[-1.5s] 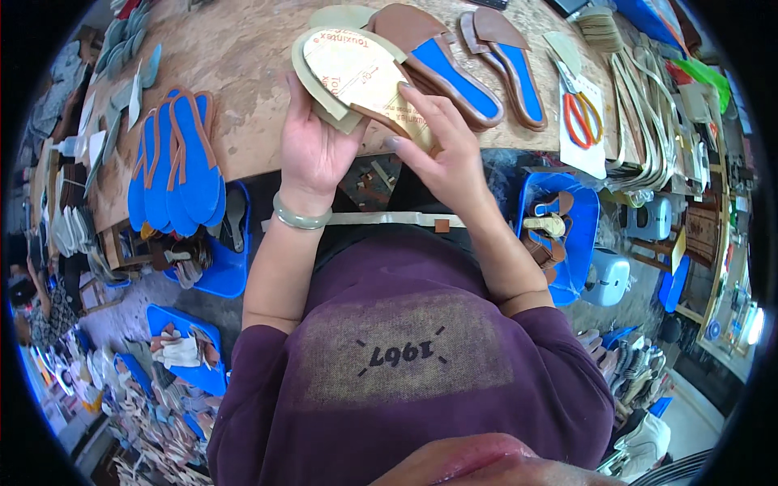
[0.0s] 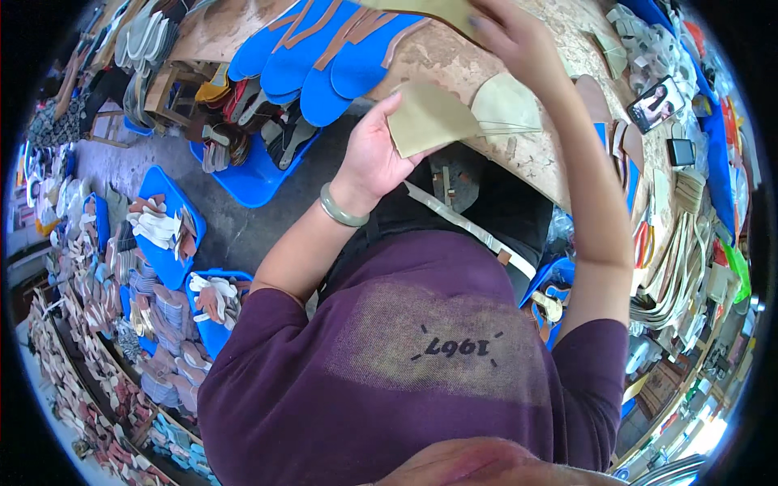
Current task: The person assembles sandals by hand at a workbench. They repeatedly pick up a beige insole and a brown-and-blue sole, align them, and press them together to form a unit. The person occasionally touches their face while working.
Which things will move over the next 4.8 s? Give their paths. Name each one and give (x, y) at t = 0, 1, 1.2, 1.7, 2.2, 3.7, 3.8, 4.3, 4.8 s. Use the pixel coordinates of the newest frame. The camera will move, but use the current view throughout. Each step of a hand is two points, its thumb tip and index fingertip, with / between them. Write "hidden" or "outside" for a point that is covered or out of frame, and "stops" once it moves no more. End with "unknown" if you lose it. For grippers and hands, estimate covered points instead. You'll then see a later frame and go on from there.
blue sole with brown trim and printed beige underside: (432, 10) (530, 150) (532, 150) (526, 150) (525, 150) (593, 135) (591, 144) stops
blue sole with brown trim and printed beige underside: (371, 51) (371, 51) (371, 51) (371, 51) (371, 51) (371, 51) (371, 51) (369, 50) (562, 56)
bunch of beige toe pieces: (430, 118) (486, 121) (487, 119) (487, 119) (488, 121) (503, 105) stops
brown toe piece with beige lining: hidden (547, 99) (555, 121) (555, 119) (553, 111) (590, 98) stops
left hand: (394, 92)/(435, 85) (495, 61)/(543, 75) (492, 59)/(545, 74) (490, 60)/(544, 74) (492, 59)/(546, 73) (442, 76)/(455, 64) (443, 78)/(456, 64) (437, 97)/(454, 88) (455, 106)/(463, 98)
right hand: (479, 23)/outside (535, 201)/(538, 173) (535, 202)/(539, 173) (533, 201)/(536, 173) (531, 202)/(535, 174) (586, 147)/(607, 125) (545, 109)/(559, 83) (409, 26)/(387, 6) (553, 26)/outside

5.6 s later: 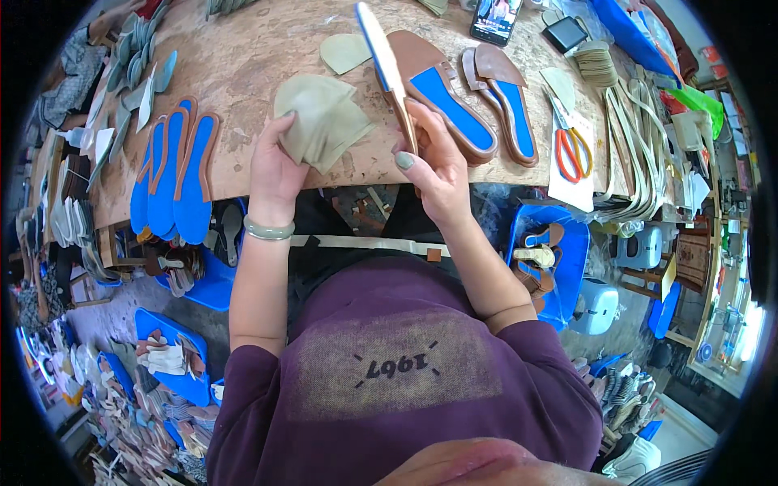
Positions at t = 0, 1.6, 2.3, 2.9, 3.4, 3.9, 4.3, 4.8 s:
blue sole with brown trim and printed beige underside: (391, 79) (345, 156) (343, 157) (343, 159) (350, 150) (352, 150) (358, 148) (404, 112)
bunch of beige toe pieces: (314, 115) (311, 166) (310, 169) (309, 171) (314, 160) (318, 161) (319, 144) (334, 117)
brown toe piece with beige lining: hidden (353, 111) (354, 113) (352, 114) (358, 108) (318, 140) (319, 123) (380, 87)
left hand: (284, 115)/(297, 98) (271, 116)/(323, 96) (273, 116)/(324, 96) (297, 122)/(328, 108) (279, 124)/(325, 103) (291, 125)/(334, 103) (337, 148)/(345, 123) (319, 145)/(329, 115)
right hand: (398, 159)/(402, 106) (371, 206)/(367, 170) (371, 206)/(366, 169) (374, 206)/(363, 173) (371, 206)/(369, 164) (369, 204)/(370, 157) (369, 203)/(375, 155) (436, 168)/(436, 132)

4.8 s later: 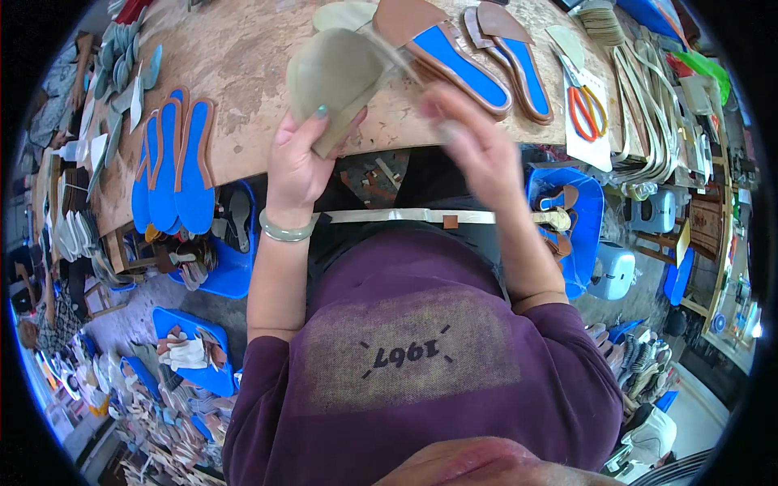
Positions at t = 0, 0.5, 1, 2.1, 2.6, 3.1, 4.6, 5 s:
blue sole with brown trim and printed beige underside: (407, 70) (515, 52) hidden (508, 44) (510, 59) stops
blue sole with brown trim and printed beige underside: (194, 164) (194, 164) (194, 164) (194, 164) (191, 171) (265, 66) (323, 135) (326, 136)
bunch of beige toe pieces: (332, 83) (301, 138) (278, 168) (304, 165) (293, 168) (267, 170) (290, 165) (292, 166)
brown toe piece with beige lining: (379, 46) (493, 20) hidden (489, 19) stops
left hand: (318, 114)/(326, 83) (271, 150)/(301, 114) (255, 179)/(273, 150) (274, 171)/(292, 145) (269, 171)/(290, 146) (234, 174)/(259, 141) (250, 131)/(284, 99) unknown
right hand: (447, 128)/(444, 90) (518, 74)/(533, 49) outside (478, 44)/(498, 5) (210, 136)/(170, 153) (237, 75)/(223, 56) (350, 186)/(331, 153) (352, 186)/(334, 153)

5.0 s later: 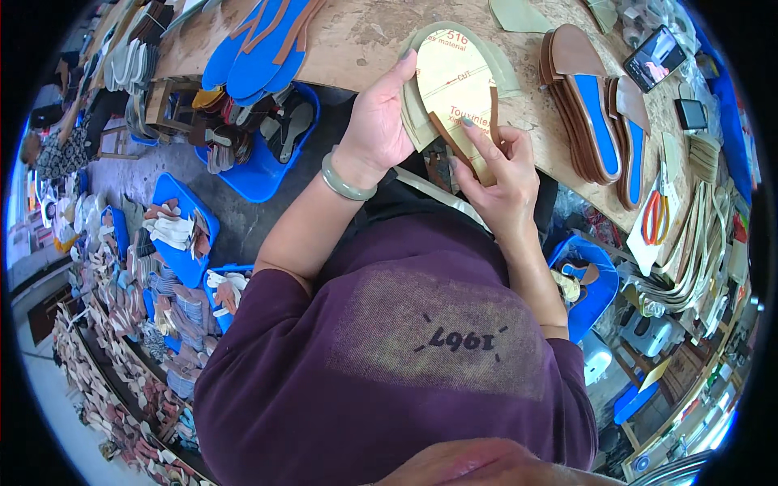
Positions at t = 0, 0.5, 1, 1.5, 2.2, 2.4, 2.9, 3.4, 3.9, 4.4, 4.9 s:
blue sole with brown trim and printed beige underside: (462, 103) (455, 105) (478, 102) (645, 131) hidden hidden hidden (635, 146) stops
blue sole with brown trim and V-marked beige underside: (264, 46) (264, 46) (264, 46) (264, 46) (264, 46) (264, 46) (286, 16) (534, 67) (569, 88) stops
bunch of beige toe pieces: (423, 108) (425, 110) (442, 104) (460, 79) (359, 93) (349, 110) (327, 113) (411, 53) (421, 53) (425, 41) (425, 41)
brown toe piece with beige lining: (488, 63) (481, 62) (444, 78) (654, 80) hidden hidden hidden (632, 99) stops
right hand: (457, 160)/(465, 123) (459, 163)/(460, 127) (466, 161)/(481, 117) (655, 140)/(656, 128) (553, 16)/outside (328, 6)/outside outside (543, 124)/(541, 97) (561, 132)/(564, 113) stops

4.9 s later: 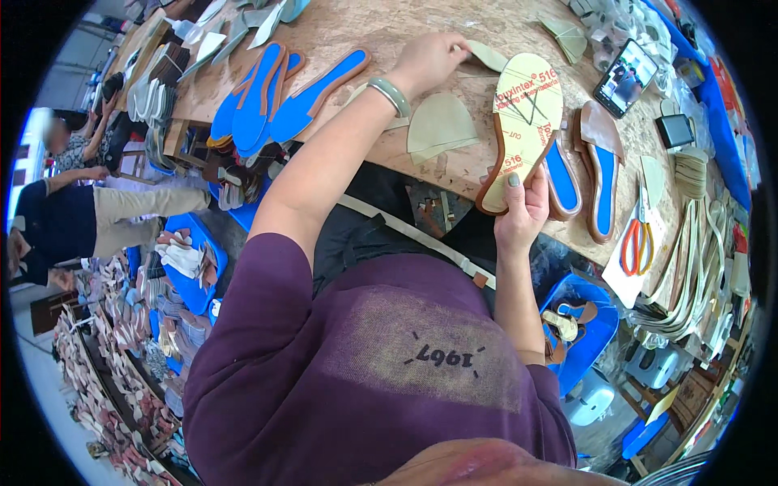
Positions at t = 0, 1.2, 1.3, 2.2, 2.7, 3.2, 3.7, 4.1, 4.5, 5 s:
blue sole with brown trim and V-marked beige underside: (524, 131) (445, 54) (446, 61) (462, 158) (473, 161) (461, 163) stops
brown toe piece with beige lining: (487, 55) (418, 91) (419, 94) (449, 81) (468, 106) (487, 133) stops
left hand: (463, 56)/(463, 46) (403, 63)/(438, 61) (402, 68)/(438, 66) (406, 78)/(471, 79) unknown
right hand: (514, 174)/(525, 151) (456, 104)/(463, 75) (459, 110)/(465, 81) (474, 210)/(477, 184) (474, 213)/(479, 185) (471, 212)/(476, 186) stops

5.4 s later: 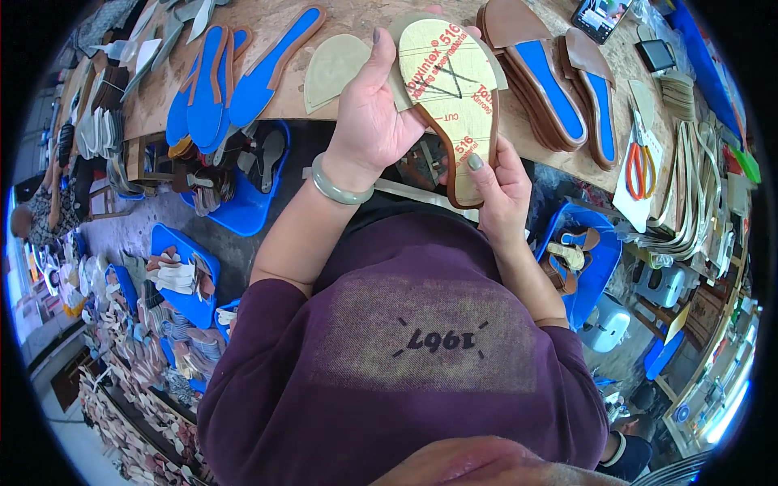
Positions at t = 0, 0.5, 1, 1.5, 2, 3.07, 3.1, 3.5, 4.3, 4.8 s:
blue sole with brown trim and V-marked beige underside: (456, 104) (456, 105) (454, 106) (432, 105) (479, 112) (468, 106) (470, 105) (437, 126) (435, 124) (453, 127)
brown toe piece with beige lining: (489, 58) (490, 59) (489, 60) (463, 67) (478, 40) (461, 31) (464, 30) (394, 32) (390, 31) (415, 40)
left hand: (380, 26)/(445, 15) (376, 28)/(445, 16) (370, 27)/(445, 18) (361, 44)/(421, 26) (419, 24)/(470, 13) (401, 40)/(457, 23) (400, 40)/(456, 21) (397, 33)/outside (382, 38)/outside (357, 41)/(409, 18)
right hand: (473, 158)/(470, 129) (473, 158)/(471, 128) (470, 157)/(467, 129) (454, 157)/(452, 126) (492, 181)/(504, 140) (509, 199)/(467, 124) (512, 197)/(468, 125) (502, 205)/(457, 144) (501, 205)/(460, 146) (522, 195)/(473, 140)

